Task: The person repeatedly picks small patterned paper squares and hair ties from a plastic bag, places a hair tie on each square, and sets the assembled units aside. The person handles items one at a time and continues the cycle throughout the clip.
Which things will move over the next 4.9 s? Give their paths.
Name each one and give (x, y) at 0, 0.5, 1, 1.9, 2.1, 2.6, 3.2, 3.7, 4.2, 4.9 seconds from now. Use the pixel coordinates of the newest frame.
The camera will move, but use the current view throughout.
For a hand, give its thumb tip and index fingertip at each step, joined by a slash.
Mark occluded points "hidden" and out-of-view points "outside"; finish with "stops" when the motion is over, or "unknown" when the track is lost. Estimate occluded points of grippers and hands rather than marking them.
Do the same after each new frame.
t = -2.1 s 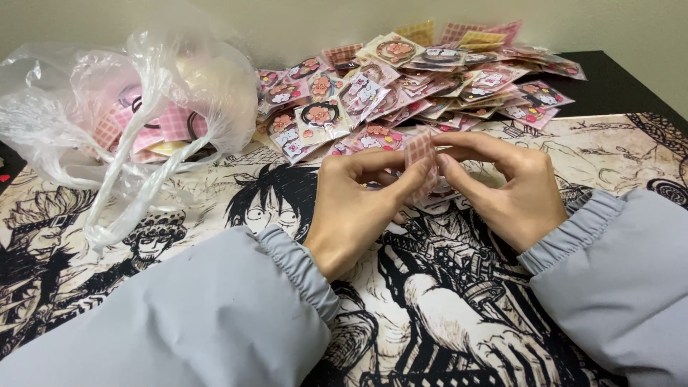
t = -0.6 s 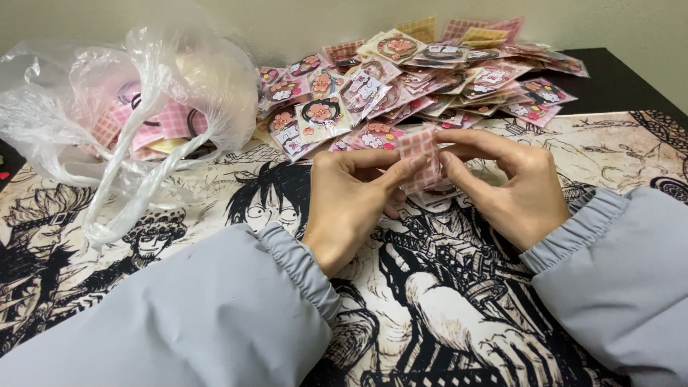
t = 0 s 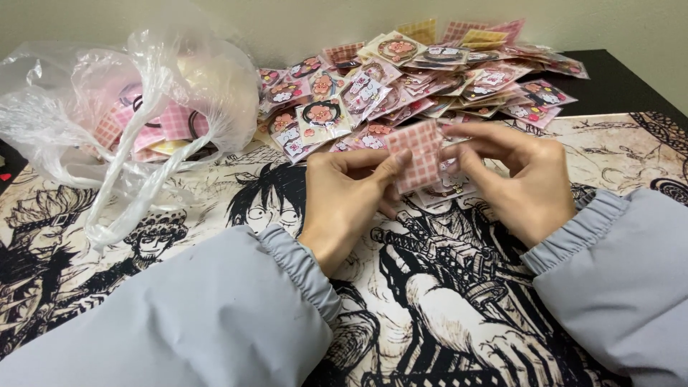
pink checkered square packet: (415, 157) (425, 151) (418, 147) (429, 165) (409, 221) (413, 236) (411, 215) (411, 202) (423, 191) (407, 169)
pink hair tie: hidden (469, 149) (517, 125) (488, 166) (463, 198) (460, 205) (473, 186) (476, 179) (489, 167) (493, 153)
left hand: (409, 160)/(408, 159) (410, 158)/(406, 153) (403, 150)/(405, 156) (410, 147)/(388, 117) (384, 127)/(382, 120) (430, 175)/(431, 158) (426, 158)/(416, 134) (417, 162)/(419, 148) (422, 174)/(420, 157) (424, 179)/(409, 142)
right hand: (461, 154)/(450, 125) (470, 142)/(451, 131) (540, 93)/(529, 110) (444, 155)/(443, 177) (425, 209)/(416, 218) (415, 215)/(429, 238) (427, 191)/(430, 214) (429, 173)/(425, 203) (440, 153)/(430, 171) (493, 111)/(441, 132)

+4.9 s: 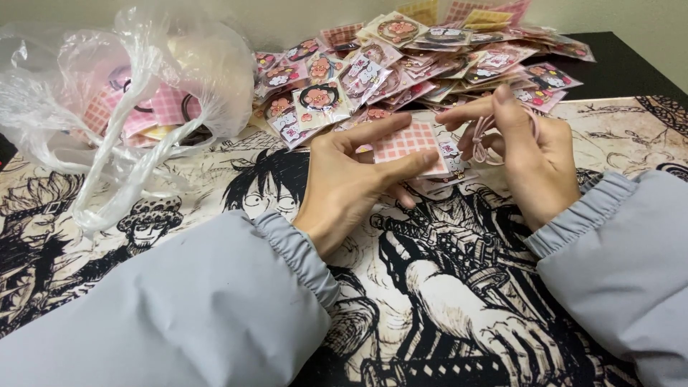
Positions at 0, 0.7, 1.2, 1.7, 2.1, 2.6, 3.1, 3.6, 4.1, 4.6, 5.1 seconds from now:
pink checkered square packet: (410, 152) (414, 155) (421, 183) (420, 187) (418, 184) (415, 183) (421, 176) (421, 173) (420, 170) (419, 175) outside
pink hair tie: (500, 134) (460, 154) (449, 161) (436, 159) (426, 152) (422, 153) (417, 153) (412, 150) (411, 149) (419, 146) hidden
left hand: (427, 161)/(412, 124) (441, 180)/(424, 129) (440, 163)/(433, 143) (425, 150)/(430, 130) (410, 149)/(423, 114) (402, 148)/(419, 121) (401, 149)/(421, 132) (400, 136)/(416, 127) (398, 134)/(414, 125) (407, 124)/(426, 129) outside/(6, 115)
right hand: (501, 88)/(445, 113) (458, 126)/(446, 125) (449, 135)/(442, 129) (445, 135)/(442, 130) (451, 146)/(441, 120) (445, 164)/(428, 129) (447, 166)/(449, 122) (444, 162)/(433, 134) (445, 173)/(429, 136) (441, 198)/(433, 142) (445, 196)/(439, 160)

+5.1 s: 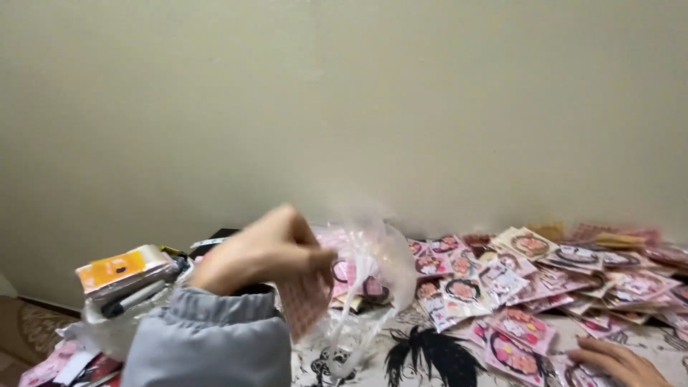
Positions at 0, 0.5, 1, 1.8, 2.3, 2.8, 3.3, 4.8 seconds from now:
pink checkered square packet: (581, 375) (581, 375) (589, 361) (630, 356) (576, 360) (565, 352) (564, 351) (580, 374)
left hand: (335, 257)/(322, 280) (364, 259)/(360, 220) (355, 241)/(350, 248) (352, 216)/(351, 247) (589, 384)/(544, 296) (568, 365)/(530, 295) (545, 339)/(541, 330) (581, 370)/(564, 341)
right hand: outside/(565, 348) (559, 376)/(552, 337) outside/(553, 329) (593, 356)/(585, 318) (612, 338)/(579, 316) (593, 340)/(580, 328) (582, 348)/(570, 318) (576, 358)/(570, 321)

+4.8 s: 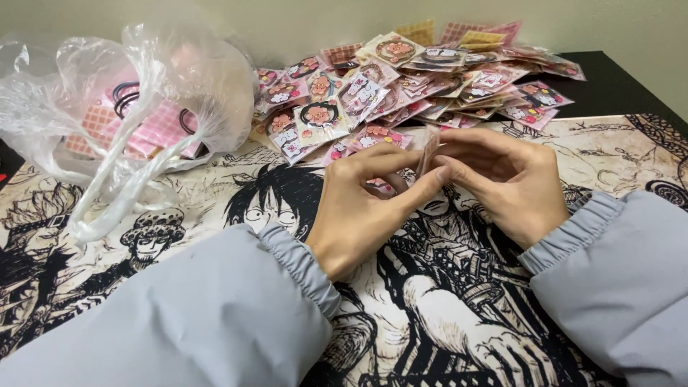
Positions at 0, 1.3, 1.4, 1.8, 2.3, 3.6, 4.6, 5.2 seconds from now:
pink checkered square packet: (427, 159) (419, 155) (415, 151) (415, 150) (415, 153) (410, 185) (397, 187) (410, 191)
dark brown hair tie: hidden hidden hidden (459, 152) hidden (460, 220) (455, 224) (463, 209)
left hand: (443, 179)/(429, 154) (414, 159)/(409, 148) (402, 156)/(401, 145) (392, 147)/(396, 144) (400, 136)/(399, 141) (394, 127)/(381, 120) (422, 165)/(405, 123) (410, 155)/(417, 138)
right hand: (440, 171)/(437, 133) (446, 162)/(442, 130) (452, 160)/(452, 125) (467, 149)/(468, 142) (452, 155)/(440, 164) (433, 174)/(429, 199) (425, 196)/(422, 206) (435, 161)/(433, 180)

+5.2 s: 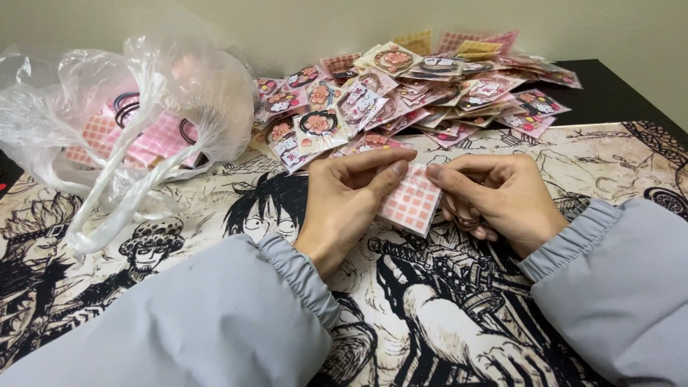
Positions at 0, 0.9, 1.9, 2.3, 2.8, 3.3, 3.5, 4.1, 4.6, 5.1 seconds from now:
pink checkered square packet: (410, 199) (404, 203) (414, 196) (423, 214) (414, 209) (424, 209) (427, 207) (424, 193) (431, 179) (416, 155)
dark brown hair tie: (462, 217) (463, 221) (468, 170) (453, 181) (452, 165) (439, 185) (436, 182) (426, 170) (430, 159) (417, 159)
left hand: (409, 163)/(415, 147) (418, 171)/(411, 150) (400, 172)/(406, 155) (422, 184)/(425, 163) (408, 173)/(415, 159) (428, 161)/(431, 157) (434, 192)/(432, 161) (421, 175)/(418, 136) (414, 169)/(403, 139) (400, 161)/(373, 113)
right hand: (434, 169)/(432, 188) (433, 175)/(432, 193) (464, 139)/(458, 133) (448, 155)/(452, 144) (470, 137)/(473, 121) (445, 160)/(446, 145) (446, 160)/(447, 144) (446, 163)/(439, 136) (456, 151)/(456, 126) (442, 165)/(438, 149)

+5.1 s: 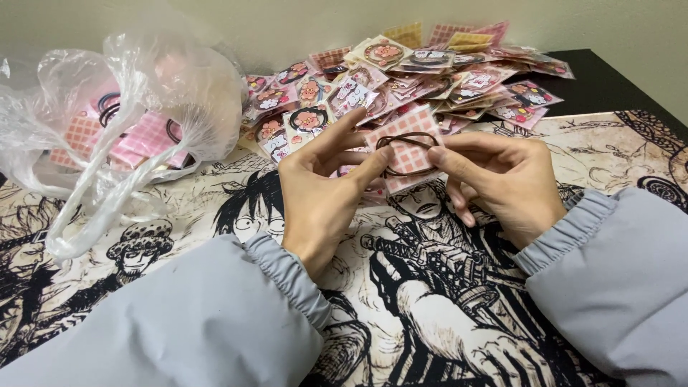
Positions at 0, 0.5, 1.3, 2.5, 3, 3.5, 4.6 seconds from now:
pink checkered square packet: (406, 149) (414, 152) (399, 101) hidden hidden hidden hidden
dark brown hair tie: (407, 154) (413, 151) (396, 107) hidden hidden hidden hidden
bright pink cartoon packet: (370, 142) (370, 142) (370, 142) (370, 142) (408, 172) (415, 152) (420, 152)
left hand: (390, 155)/(362, 107) (392, 151)/(391, 142) (375, 98)/(374, 89) (199, 159)/(178, 128) (145, 120)/(141, 130) (448, 163)/(418, 58) (431, 179)/(426, 145)
right hand: (434, 159)/(429, 143) (439, 148)/(429, 156) (464, 129)/(436, 135) (401, 209)/(386, 159) (412, 203)/(405, 150) (448, 150)/(438, 135) (433, 162)/(430, 128)

